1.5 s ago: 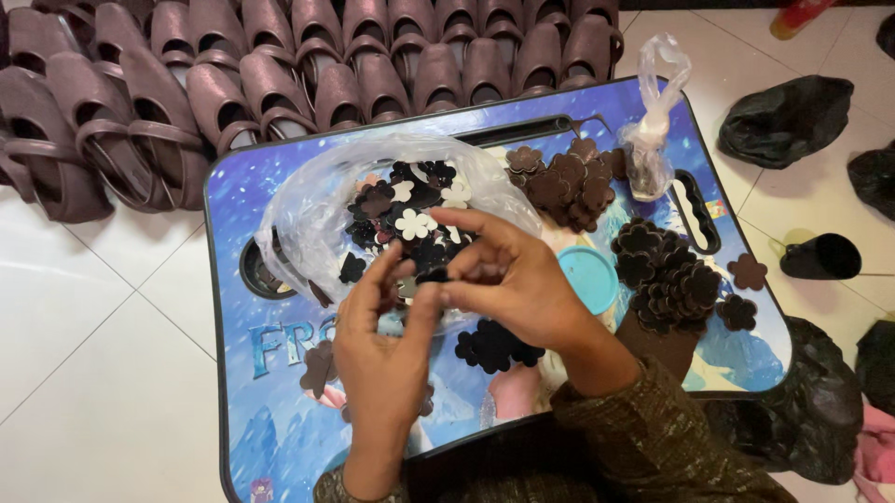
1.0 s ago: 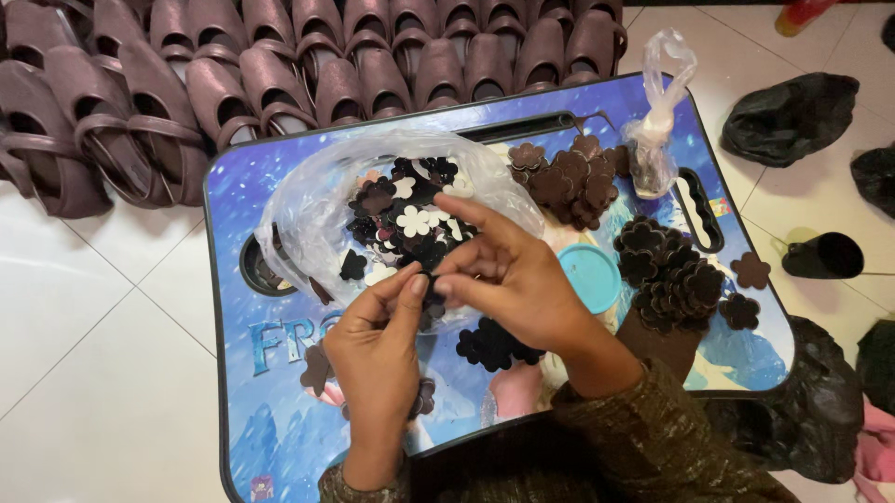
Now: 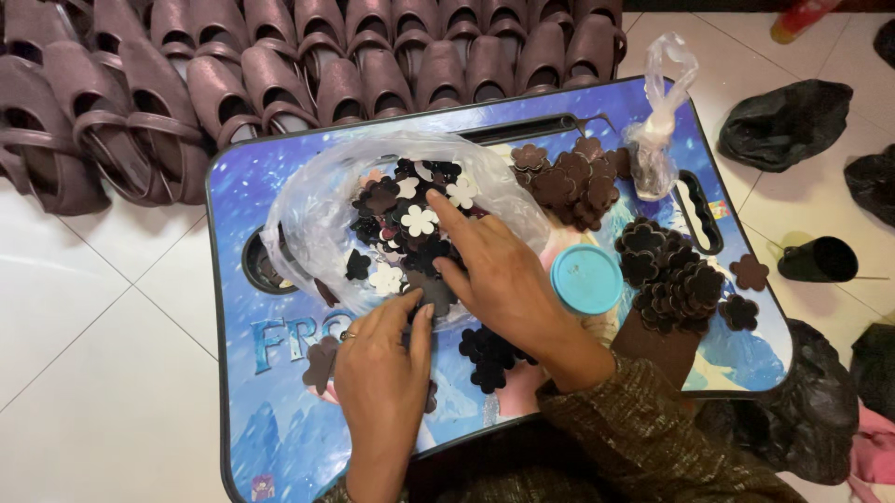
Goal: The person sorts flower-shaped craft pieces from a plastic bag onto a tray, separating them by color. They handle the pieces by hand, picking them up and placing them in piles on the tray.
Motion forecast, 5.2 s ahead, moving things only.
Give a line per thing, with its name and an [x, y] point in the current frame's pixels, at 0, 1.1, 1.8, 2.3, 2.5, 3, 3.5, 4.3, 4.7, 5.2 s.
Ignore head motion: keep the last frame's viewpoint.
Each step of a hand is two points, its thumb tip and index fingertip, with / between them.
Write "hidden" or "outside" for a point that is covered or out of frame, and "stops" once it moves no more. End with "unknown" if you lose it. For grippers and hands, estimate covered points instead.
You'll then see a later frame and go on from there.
black flower cutout: hidden [424, 284] [419, 290] [463, 267] [476, 350] stops
black flower cutout: hidden hidden hidden hidden hidden [398, 221] [410, 232] [429, 280] [409, 277] [409, 277]
left hand: [427, 307]/[414, 295] [409, 292]/[401, 270] [379, 292]/[352, 252] [382, 271]/[372, 238] [390, 252]/[391, 221] [380, 226]/[370, 190] [393, 241]/[389, 230] [408, 293]/[407, 277] [397, 286]/[390, 264] [374, 248]/[364, 248]
right hand: [444, 267]/[435, 193] [440, 299]/[420, 220] [444, 292]/[431, 219] [474, 273]/[462, 231] [489, 353]/[468, 332] [472, 285]/[469, 271] [457, 265]/[467, 212] [445, 280]/[435, 221] [468, 245]/[474, 192] [459, 249]/[465, 196]

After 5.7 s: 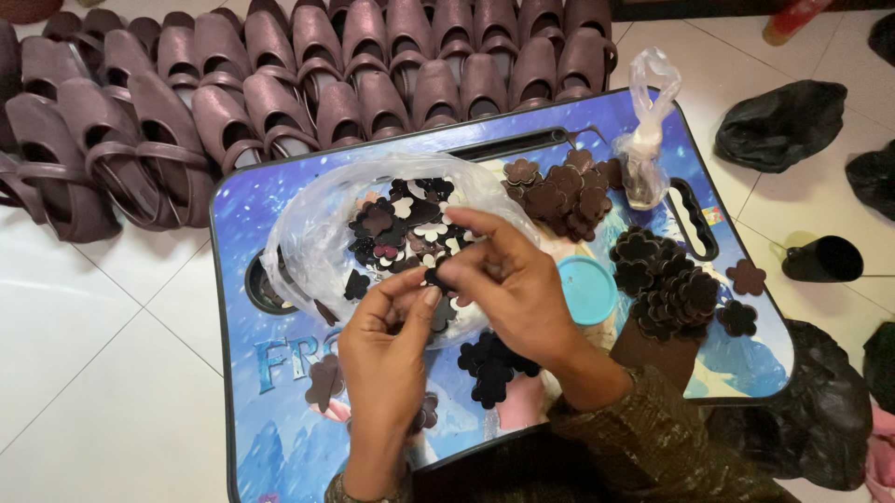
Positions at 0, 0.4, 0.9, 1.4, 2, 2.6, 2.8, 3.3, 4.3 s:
small black flower cutout: [439, 277] [450, 279] [420, 280] [364, 362] [364, 362] [364, 362] [368, 358] hidden hidden
gray and white flower cutout: hidden hidden hidden hidden [418, 406] [450, 409] [473, 414] [432, 389] hidden
left hand: [431, 292]/[421, 272] [434, 298]/[423, 276] [398, 281]/[404, 276] [469, 344]/[462, 317] [382, 420]/[350, 393] [375, 375]/[350, 346] [382, 366]/[362, 349] [429, 415]/[430, 414] [442, 367]/[411, 331]
right hand: [446, 272]/[450, 209] [467, 249]/[461, 202] [456, 272]/[447, 223] [486, 246]/[479, 225] [460, 447]/[422, 403] [423, 408]/[413, 360] [442, 410]/[438, 365] [465, 402]/[459, 347] [570, 357]/[597, 334]

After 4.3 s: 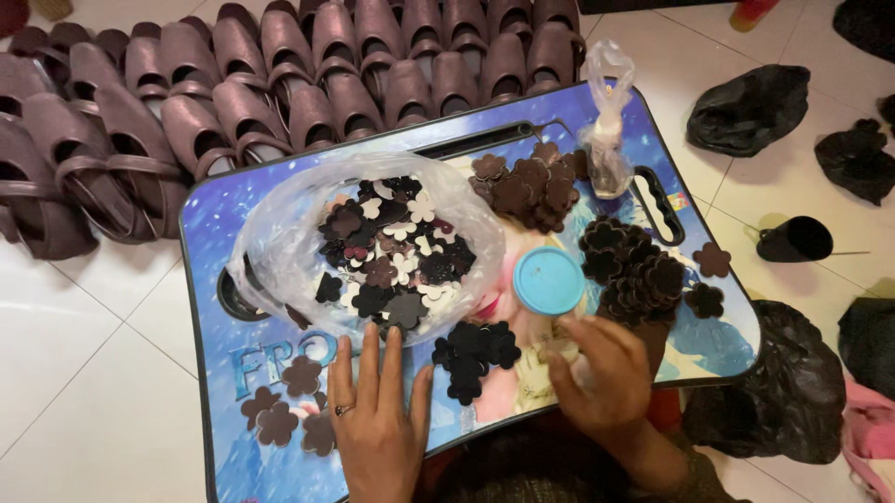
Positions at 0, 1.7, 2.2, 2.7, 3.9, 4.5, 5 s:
blue cartoon lap tray: [463, 295] [464, 317] [470, 297] [465, 330] stops
clear plastic bag of mixed flowers: [371, 249] [371, 249] [371, 249] [371, 249] [330, 347] [342, 324] [342, 324]
right hand: [550, 348]/[573, 324] [526, 408]/[494, 404] [535, 406]/[504, 396] [563, 441]/[529, 434] [527, 456]/[537, 414] [545, 449]/[556, 413] [498, 407]/[493, 353]

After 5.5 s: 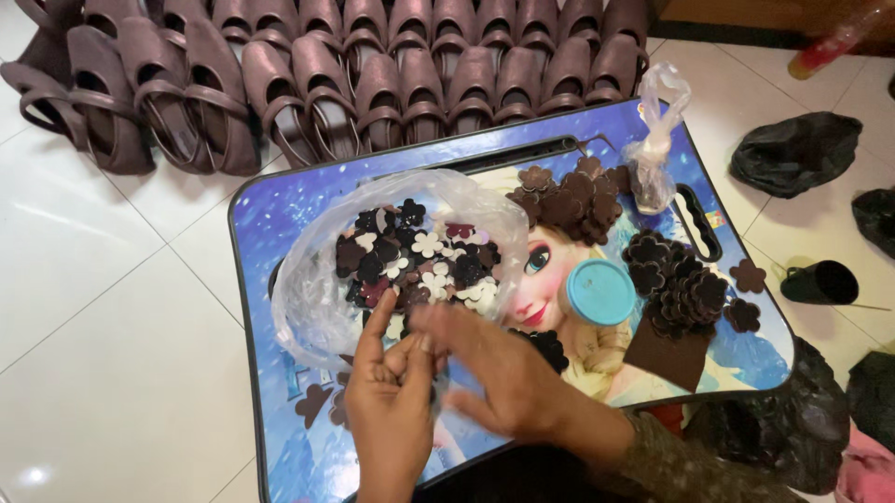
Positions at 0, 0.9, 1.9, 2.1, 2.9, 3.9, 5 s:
black flower cutout: [439, 323] [448, 312] [537, 367] [532, 369] hidden hidden hidden
black flower cutout: hidden hidden hidden hidden [418, 331] [451, 290] [537, 355]
left hand: [426, 344]/[389, 290] [448, 327]/[415, 281] [400, 219]/[397, 205] [395, 219]/[395, 220] [396, 305]/[370, 280] [393, 299]/[367, 263] [411, 254]/[409, 237]
right hand: [453, 387]/[443, 306] [474, 315]/[487, 255] [525, 377]/[544, 342] [521, 381]/[537, 348] [421, 367]/[433, 263] [469, 297]/[481, 240] [545, 382]/[545, 314]

